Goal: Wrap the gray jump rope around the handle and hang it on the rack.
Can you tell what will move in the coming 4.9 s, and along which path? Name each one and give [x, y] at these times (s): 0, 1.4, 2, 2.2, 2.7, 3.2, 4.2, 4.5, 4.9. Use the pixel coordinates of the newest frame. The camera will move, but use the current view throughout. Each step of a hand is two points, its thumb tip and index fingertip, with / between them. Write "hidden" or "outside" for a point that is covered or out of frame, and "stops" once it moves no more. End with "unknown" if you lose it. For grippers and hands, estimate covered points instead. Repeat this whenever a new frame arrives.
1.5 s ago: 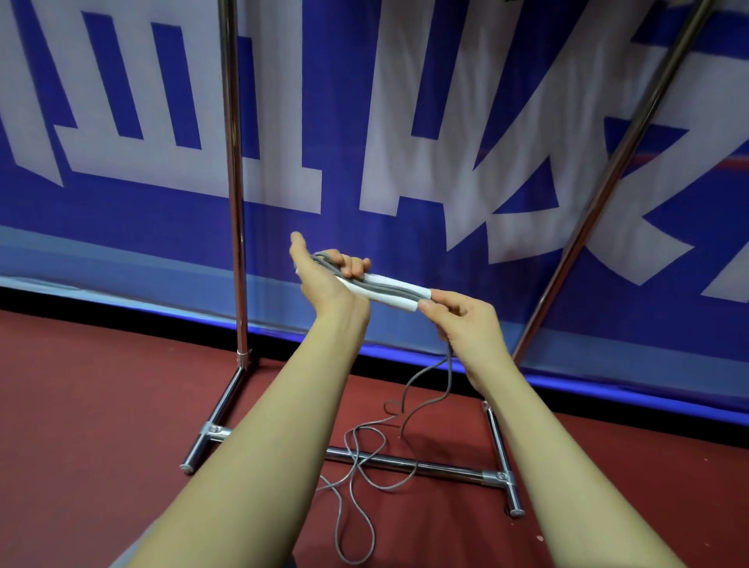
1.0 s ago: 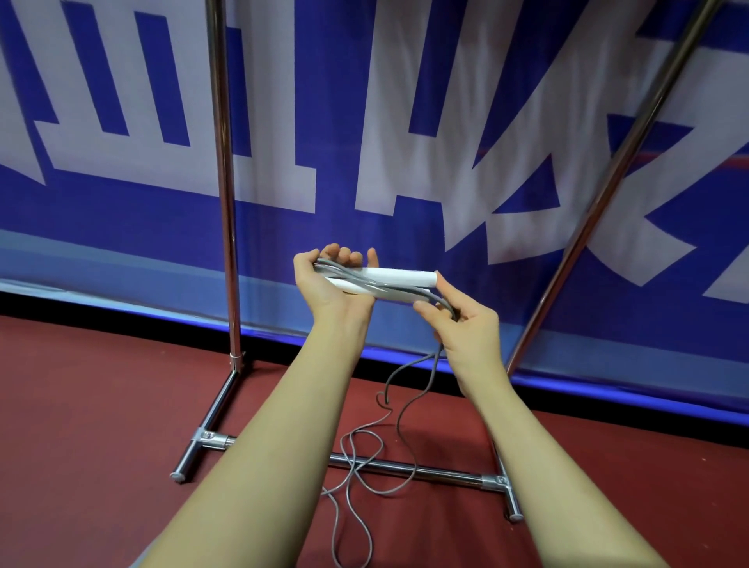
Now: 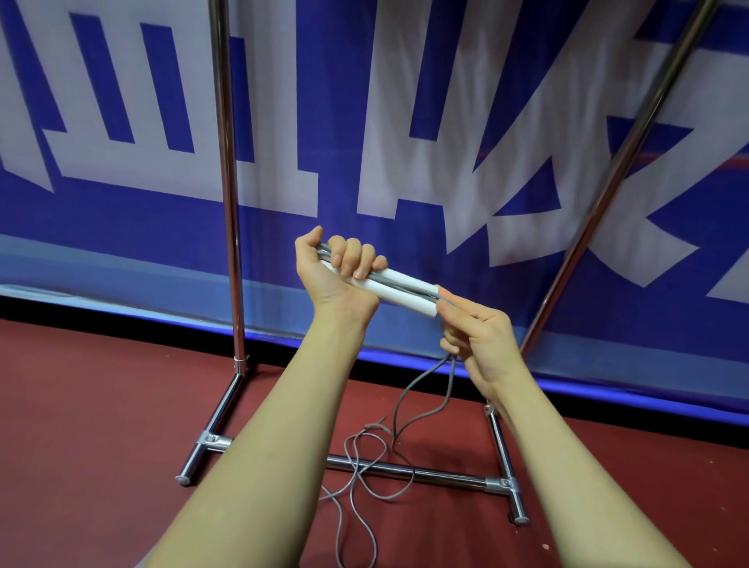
gray jump rope with white handles: [382, 282] [409, 310] [402, 323] [398, 316] [398, 323] [401, 315] [405, 346] [438, 361] [419, 289]
left hand: [330, 230]/[335, 267] [385, 267]/[391, 258] [399, 331]/[413, 288] [394, 324]/[409, 290] [397, 333]/[415, 294] [407, 325]/[422, 288] [398, 355]/[422, 323] [429, 371]/[461, 335] [413, 301]/[422, 264]
right hand: [435, 306]/[427, 291] [446, 311]/[436, 314] [445, 296]/[421, 310] [429, 322]/[419, 304] [450, 306]/[434, 316] [456, 299]/[447, 287] [461, 308]/[457, 308] [461, 301]/[465, 309] [458, 311]/[439, 318]

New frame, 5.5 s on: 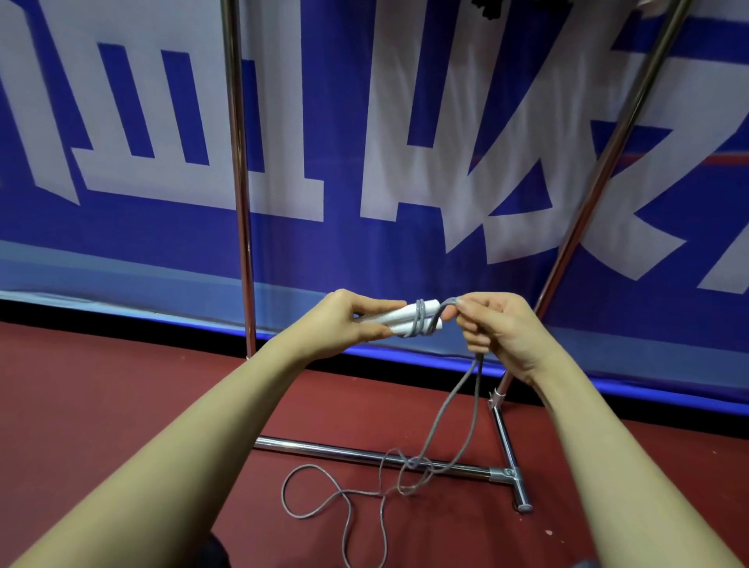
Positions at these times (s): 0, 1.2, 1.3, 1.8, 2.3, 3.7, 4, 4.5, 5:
gray jump rope with white handles: [400, 319] [412, 297] [410, 301] [431, 358] [446, 279] [464, 332] [438, 263] [409, 294] [421, 346]
left hand: [388, 331]/[402, 304] [411, 304]/[414, 277] [405, 309]/[410, 284] [423, 365]/[443, 339] [435, 289]/[445, 261] [450, 346]/[473, 317] [432, 284]/[434, 260] [406, 306]/[404, 292] [408, 351]/[426, 342]
right hand: [447, 302]/[441, 320] [436, 323]/[425, 333] [432, 326]/[427, 333] [460, 296]/[467, 323] [467, 290]/[455, 310] [479, 292]/[476, 314] [458, 300]/[448, 335] [422, 329]/[409, 336] [437, 300]/[451, 338]

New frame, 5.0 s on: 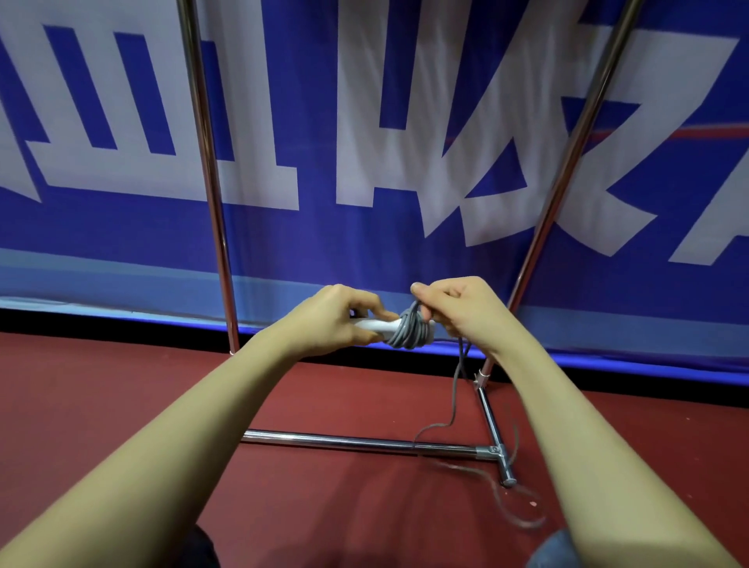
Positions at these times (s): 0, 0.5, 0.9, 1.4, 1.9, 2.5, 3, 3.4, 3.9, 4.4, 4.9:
gray jump rope with white handles: [396, 329] [431, 303] [404, 272] [391, 303] [409, 343] [419, 262] [383, 262] [389, 297] [413, 353] [398, 258] [391, 300]
left hand: [383, 335]/[400, 325] [409, 318]/[415, 301] [388, 291]/[392, 271] [378, 313]/[383, 304] [387, 350]/[409, 340] [403, 290]/[391, 274] [376, 278]/[369, 270] [377, 311]/[381, 299] [387, 364]/[398, 347] [383, 280]/[364, 269] [385, 312]/[376, 307]
right hand: [410, 283]/[425, 319] [433, 299]/[436, 301] [411, 303]/[398, 321] [403, 319]/[395, 328] [409, 307]/[423, 323] [424, 285]/[418, 310] [396, 310]/[375, 308] [400, 320]/[382, 324] [413, 308]/[420, 328] [411, 295]/[398, 323] [385, 332]/[375, 343]

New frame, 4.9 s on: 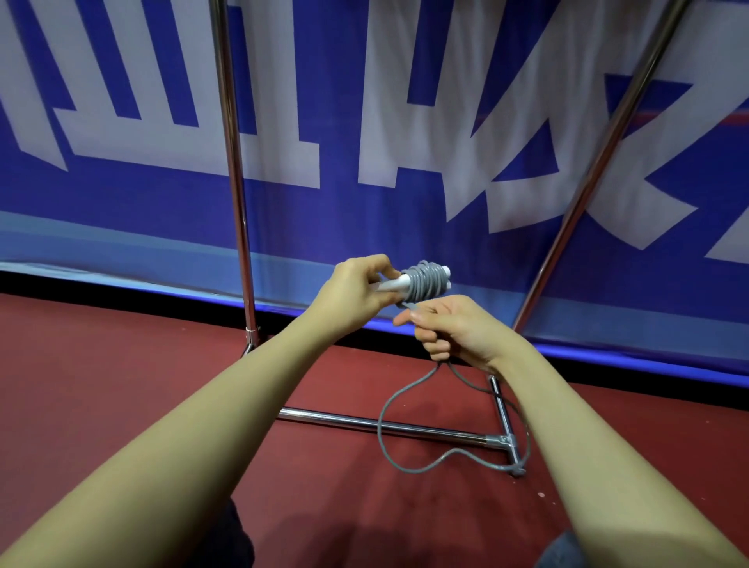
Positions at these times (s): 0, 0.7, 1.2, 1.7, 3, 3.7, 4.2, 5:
gray jump rope with white handles: [413, 282] [431, 341] [439, 257] [424, 271] [416, 364] [430, 250] [407, 280] [431, 307]
left hand: [406, 294]/[397, 289] [404, 347]/[412, 331] [428, 278]/[419, 266] [415, 281]/[405, 274] [386, 363]/[400, 349] [414, 269]/[398, 262] [393, 285]/[386, 278] [407, 298]/[405, 285]
right hand: [406, 314]/[394, 325] [422, 304]/[434, 315] [430, 293]/[414, 300] [414, 306]/[398, 310] [415, 332]/[425, 337] [411, 308]/[413, 320] [403, 325]/[399, 326] [434, 279]/[430, 280]

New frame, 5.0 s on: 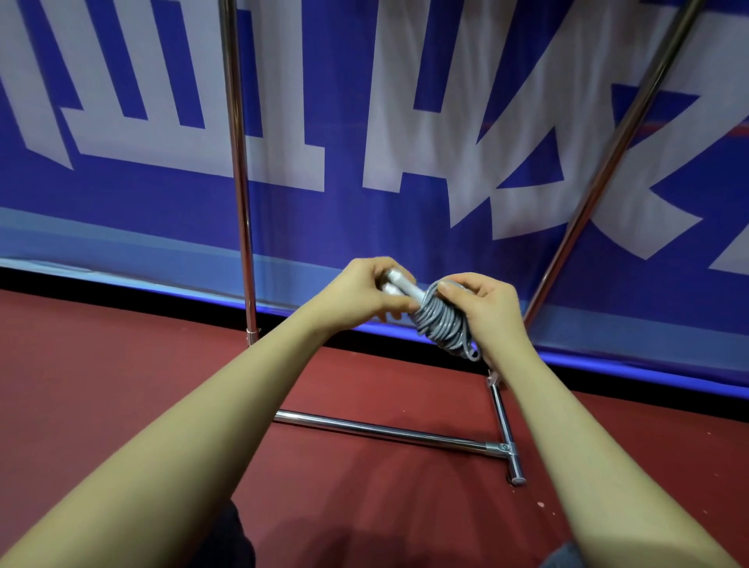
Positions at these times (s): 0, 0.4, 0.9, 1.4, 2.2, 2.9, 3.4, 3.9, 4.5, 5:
gray jump rope with white handles: [434, 314] [434, 289] [413, 253] [415, 237] [432, 242] [435, 241] [434, 243] [446, 242] [444, 251] [423, 236]
left hand: [411, 304]/[409, 292] [432, 274]/[422, 257] [414, 268]/[403, 223] [411, 256]/[407, 215] [428, 239]/[426, 199] [438, 254]/[437, 217] [437, 256]/[429, 205] [443, 255]/[447, 209] [450, 271]/[449, 211] [432, 251]/[444, 210]
right hand: [438, 286]/[434, 287] [458, 266]/[450, 261] [442, 262]/[434, 253] [442, 262]/[434, 262] [453, 262]/[448, 249] [455, 262]/[445, 244] [456, 260]/[448, 243] [462, 250]/[455, 248] [466, 251]/[459, 253] [458, 246]/[458, 251]

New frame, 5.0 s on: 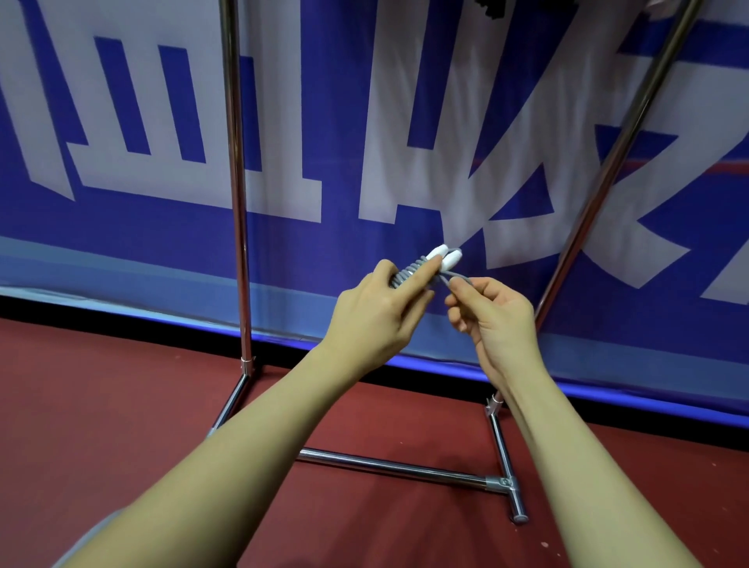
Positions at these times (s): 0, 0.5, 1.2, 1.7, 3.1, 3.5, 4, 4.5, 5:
gray jump rope with white handles: [417, 272] [436, 291] [445, 272] [454, 274] [448, 275] [442, 283] [431, 283] [435, 289] [433, 292]
left hand: [425, 287]/[437, 246] [457, 310]/[456, 248] [445, 287]/[454, 242] [445, 292]/[455, 248] [439, 294]/[443, 257] [441, 305]/[460, 271] [429, 303]/[446, 268] [437, 309]/[454, 273] [434, 312]/[430, 274]
right hand: [451, 281]/[451, 286] [477, 276]/[475, 270] [466, 274]/[473, 260] [463, 276]/[459, 263] [455, 284]/[462, 269] [467, 291]/[479, 287] [469, 281]/[468, 274] [463, 282]/[463, 289] [447, 291]/[450, 304]

